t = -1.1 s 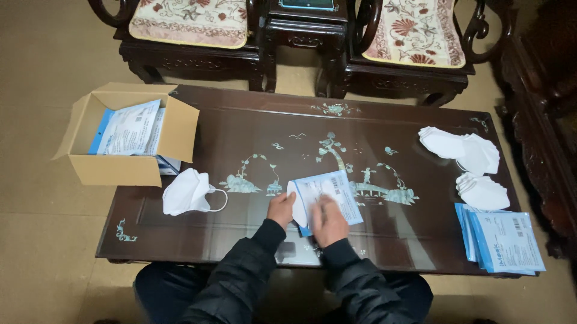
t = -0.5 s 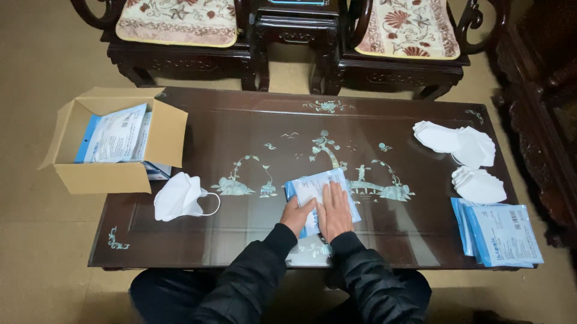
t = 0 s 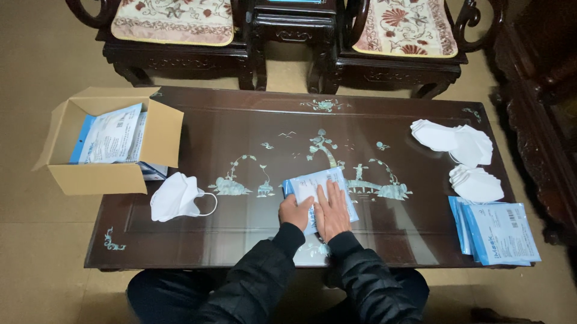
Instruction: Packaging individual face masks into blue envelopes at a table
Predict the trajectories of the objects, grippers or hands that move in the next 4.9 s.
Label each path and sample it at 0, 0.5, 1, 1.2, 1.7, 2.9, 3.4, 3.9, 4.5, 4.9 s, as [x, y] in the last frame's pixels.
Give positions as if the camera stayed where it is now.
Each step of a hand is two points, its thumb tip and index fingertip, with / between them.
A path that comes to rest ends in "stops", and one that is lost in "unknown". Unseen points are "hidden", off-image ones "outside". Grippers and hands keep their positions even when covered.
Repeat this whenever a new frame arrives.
blue mask envelope: [320, 199] [320, 200] [320, 201] [347, 198] [381, 202] stops
white face mask: [172, 197] [172, 197] [172, 197] [172, 197] [172, 199] [170, 197] [290, 193] [291, 187] [288, 203] [289, 199]
left hand: [312, 199]/[302, 206] [309, 196]/[305, 199] [271, 199]/[268, 193] [270, 200]/[271, 193] [168, 208]/[153, 201] [171, 207]/[164, 208] [278, 198]/[275, 194] [286, 198]/[285, 197] [267, 187]/[279, 188] [286, 196]/[284, 194]
right hand: [315, 205]/[318, 185] [314, 205]/[316, 186] [310, 206]/[318, 187] [338, 199]/[345, 184] [373, 202]/[382, 191] [374, 200]/[384, 188] [318, 193]/[323, 185] [295, 200]/[296, 199] [299, 199]/[302, 192] [345, 190]/[355, 185]

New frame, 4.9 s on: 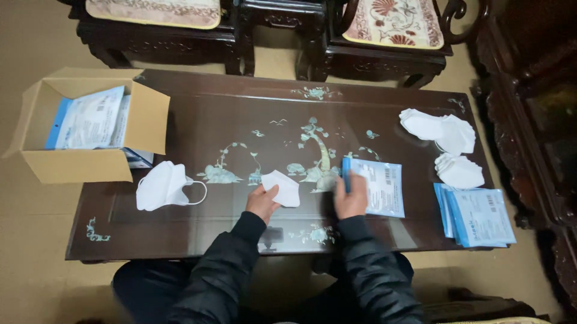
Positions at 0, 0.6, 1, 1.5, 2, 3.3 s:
blue mask envelope: [373, 187] [352, 186] [307, 191] [306, 194] [307, 191] [356, 187]
left hand: [279, 185]/[275, 182] [286, 187]/[283, 186] [283, 190]/[282, 189] [299, 187]/[292, 187] [301, 190]/[292, 192] [249, 201]/[247, 196]
right hand: [337, 178]/[347, 173] [338, 189]/[340, 191] [293, 198]/[298, 198] [305, 193]/[313, 174] [305, 194]/[311, 175] [349, 187]/[356, 174]

